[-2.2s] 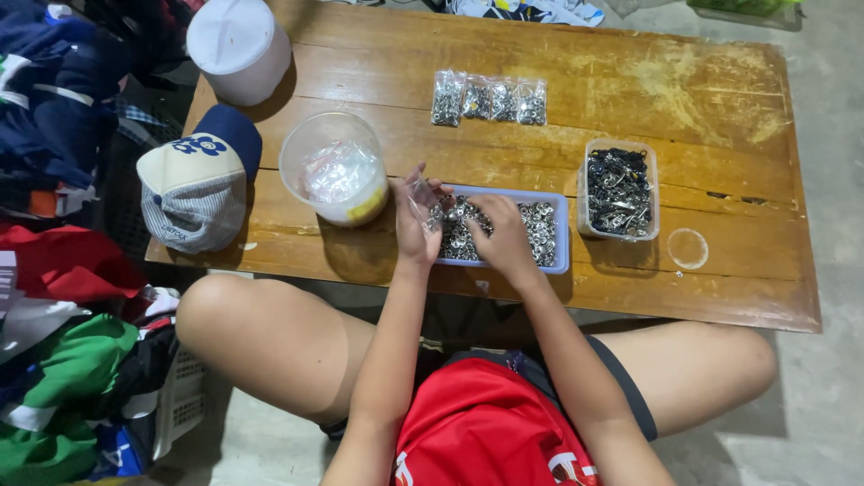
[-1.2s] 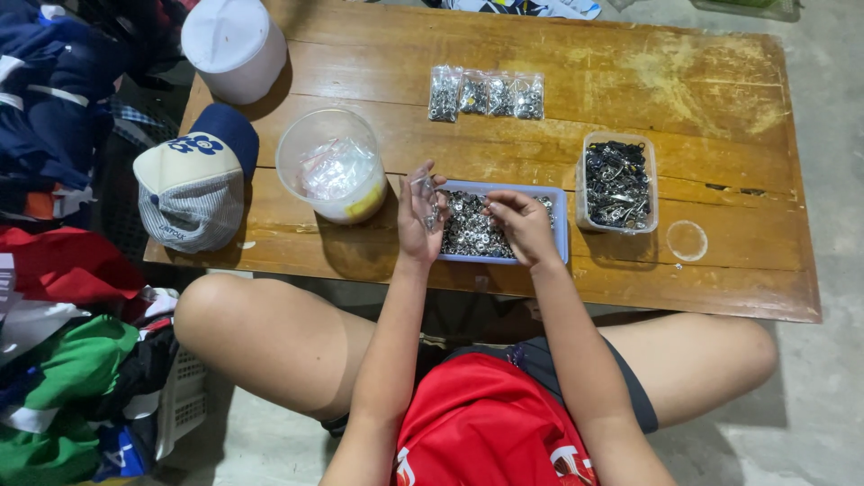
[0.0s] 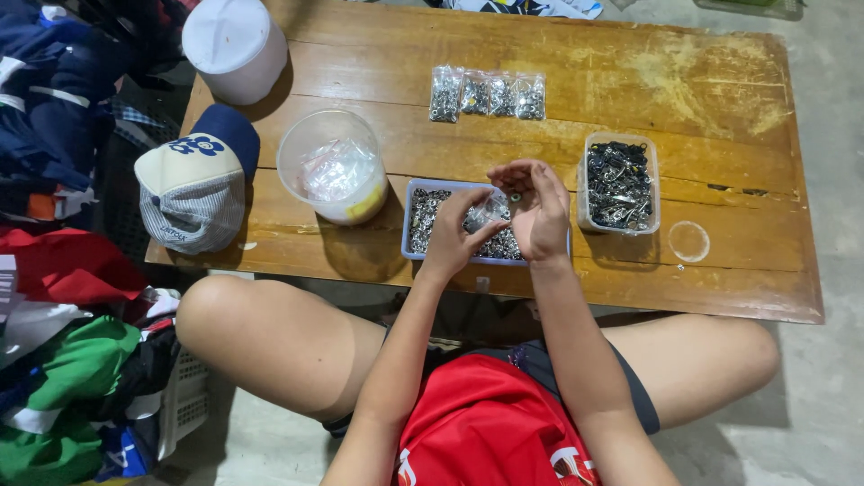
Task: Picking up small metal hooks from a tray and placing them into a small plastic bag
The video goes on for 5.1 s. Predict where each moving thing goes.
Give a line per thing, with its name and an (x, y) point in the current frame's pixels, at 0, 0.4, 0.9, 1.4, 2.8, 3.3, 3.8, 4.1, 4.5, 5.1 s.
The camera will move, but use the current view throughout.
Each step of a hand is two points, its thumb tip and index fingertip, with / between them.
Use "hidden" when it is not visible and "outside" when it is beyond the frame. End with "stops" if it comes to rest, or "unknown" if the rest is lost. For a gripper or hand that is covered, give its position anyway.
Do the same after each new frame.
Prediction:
small clear plastic bag: (486, 213) (487, 214) (459, 218) (480, 213) (461, 195) (461, 204) (464, 207) (463, 214) (471, 216) (484, 222)
left hand: (509, 227)/(493, 191) (509, 225)/(493, 192) (476, 197)/(449, 200) (482, 218)/(474, 205) (463, 209)/(459, 172) (479, 216)/(461, 175) (478, 219)/(466, 184) (478, 222)/(464, 191) (494, 227)/(470, 189) (503, 236)/(488, 190)
right hand: (541, 169)/(515, 164) (547, 168)/(502, 168) (460, 240)/(464, 208) (479, 225)/(483, 199) (503, 208)/(504, 191) (512, 202)/(508, 192) stops

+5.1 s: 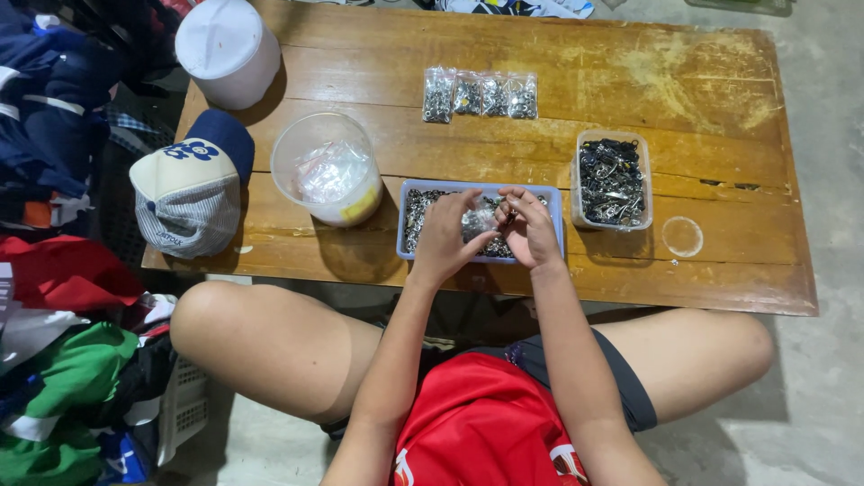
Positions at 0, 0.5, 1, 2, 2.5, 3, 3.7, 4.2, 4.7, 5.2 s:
small clear plastic bag: (478, 221) (475, 217) (478, 216) (453, 220) (477, 212) (469, 213) (455, 216) (455, 222) (422, 207) (436, 211)
left hand: (497, 234)/(481, 190) (496, 229)/(482, 189) (493, 231)/(481, 193) (476, 215)/(429, 171) (481, 212)/(477, 202) (481, 213)/(471, 199) (443, 198)/(465, 185) (441, 216)/(456, 186) (413, 205)/(427, 183) (440, 218)/(436, 185)
right hand: (510, 197)/(503, 190) (536, 179)/(526, 170) (519, 182)/(509, 171) (457, 242)/(453, 194) (474, 229)/(478, 189) (473, 223)/(478, 199) (473, 223)/(468, 212) (473, 225)/(464, 212) (458, 232)/(462, 203) (468, 225)/(461, 215)

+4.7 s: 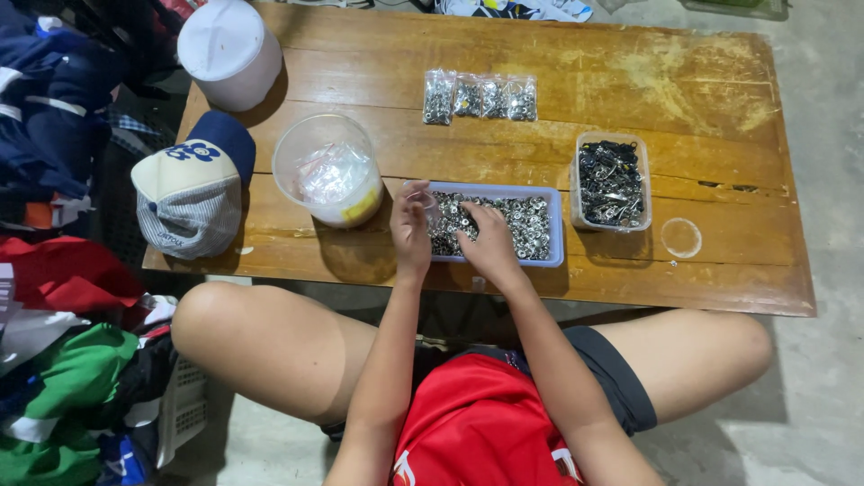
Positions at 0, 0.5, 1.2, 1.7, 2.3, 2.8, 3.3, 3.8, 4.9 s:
small clear plastic bag: (423, 207) (436, 211) (471, 215) (485, 220) (483, 221) (455, 210) (468, 207) (477, 199) (438, 208)
left hand: (413, 205)/(428, 183) (440, 217)/(437, 185) (495, 226)/(473, 188) (501, 237)/(489, 196) (497, 236)/(486, 200) (476, 211)/(457, 190) (482, 217)/(449, 176) (470, 206)/(469, 199) (444, 209)/(433, 217)
right hand: (459, 232)/(462, 203) (468, 225)/(461, 215) (514, 194)/(513, 184) (525, 189)/(511, 180) (516, 195)/(482, 185) (477, 218)/(470, 190) (468, 220)/(474, 181) (471, 222)/(471, 192) (454, 231)/(458, 211)

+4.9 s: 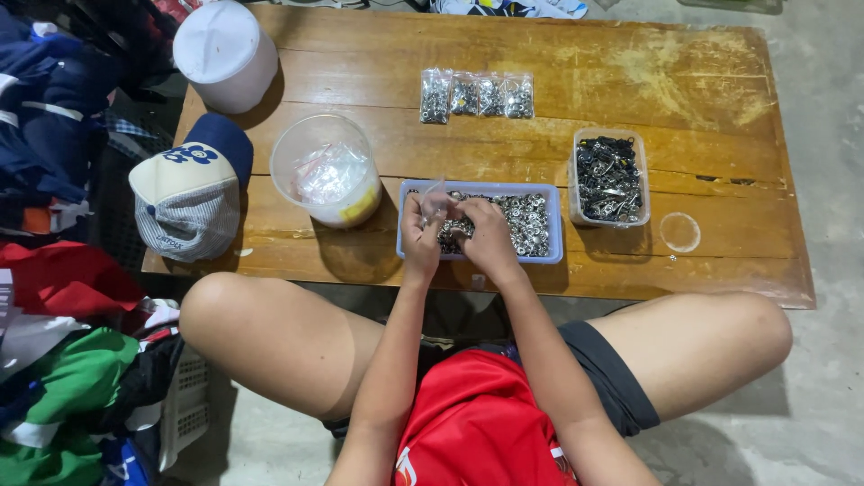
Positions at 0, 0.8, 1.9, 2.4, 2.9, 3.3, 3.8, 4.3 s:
small clear plastic bag: (436, 207) (444, 214) (468, 225) (473, 224) (476, 224) (453, 216) (474, 207) (475, 206)
handful of small metal hooks: hidden (481, 210) (524, 205) (501, 211) hidden hidden hidden hidden
left hand: (442, 207)/(431, 215) (456, 217)/(439, 186) (487, 235)/(471, 204) (487, 239)/(476, 204) (484, 238)/(474, 206) (466, 215)/(445, 198) (482, 220)/(470, 206) (473, 214)/(466, 205)
right hand: (453, 229)/(456, 209) (469, 208)/(470, 197) (537, 185)/(530, 178) (508, 190)/(502, 186) (501, 192)/(493, 188) (461, 242)/(447, 194) (473, 224)/(467, 190) (467, 224)/(467, 195)

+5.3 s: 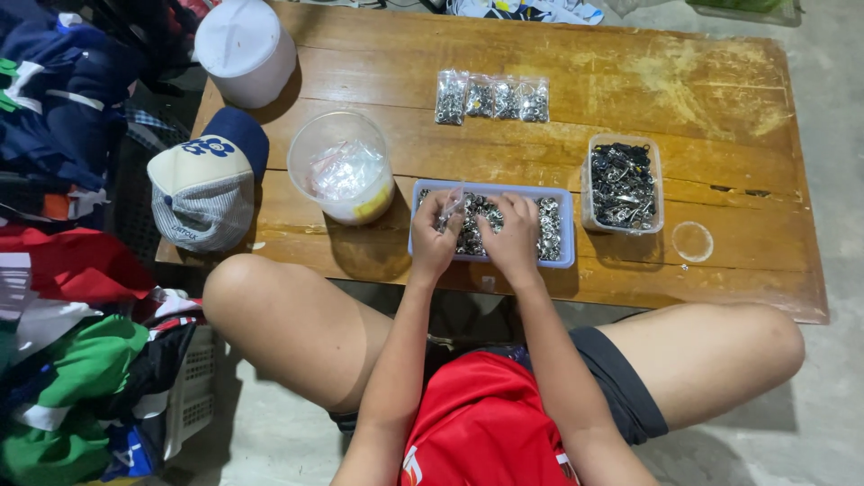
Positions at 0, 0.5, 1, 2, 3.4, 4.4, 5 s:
small clear plastic bag: (450, 211) (467, 211) (466, 223) (456, 212) (473, 228) (484, 235) (485, 236)
blue tray of metal hooks: (491, 224) (493, 227) (492, 241) stops
left hand: (462, 206)/(456, 210) (469, 220)/(459, 219) (470, 231)/(464, 226) (468, 207)/(473, 190) (494, 237)/(481, 210) (501, 251)/(495, 219) (500, 247)/(495, 217)
right hand: (480, 216)/(488, 201) (478, 239)/(481, 216) (476, 253)/(481, 231) (468, 256)/(473, 242) (520, 202)/(519, 217) (516, 193)/(503, 221) (509, 201)/(493, 227)

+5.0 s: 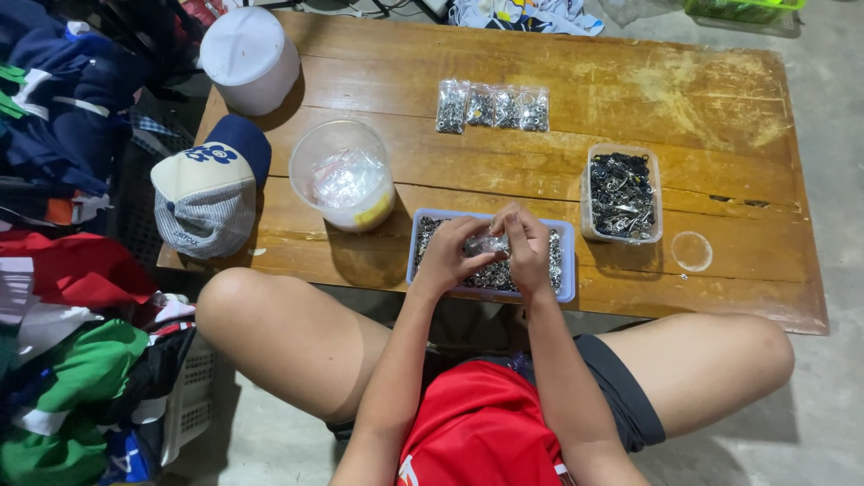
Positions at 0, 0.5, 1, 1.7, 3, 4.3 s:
small clear plastic bag: (486, 244) (478, 232) (483, 232) (474, 226) (515, 122) (488, 114)
left hand: (501, 256)/(496, 225) (493, 242)/(477, 228) (494, 241)/(472, 224) (490, 230)/(482, 220) (482, 220)/(475, 212) (480, 219)/(476, 213)
right hand: (510, 210)/(494, 236) (504, 225)/(492, 214) (478, 254)/(487, 216) (480, 242)/(484, 221) (508, 150)/(515, 140) (485, 137)/(491, 119)

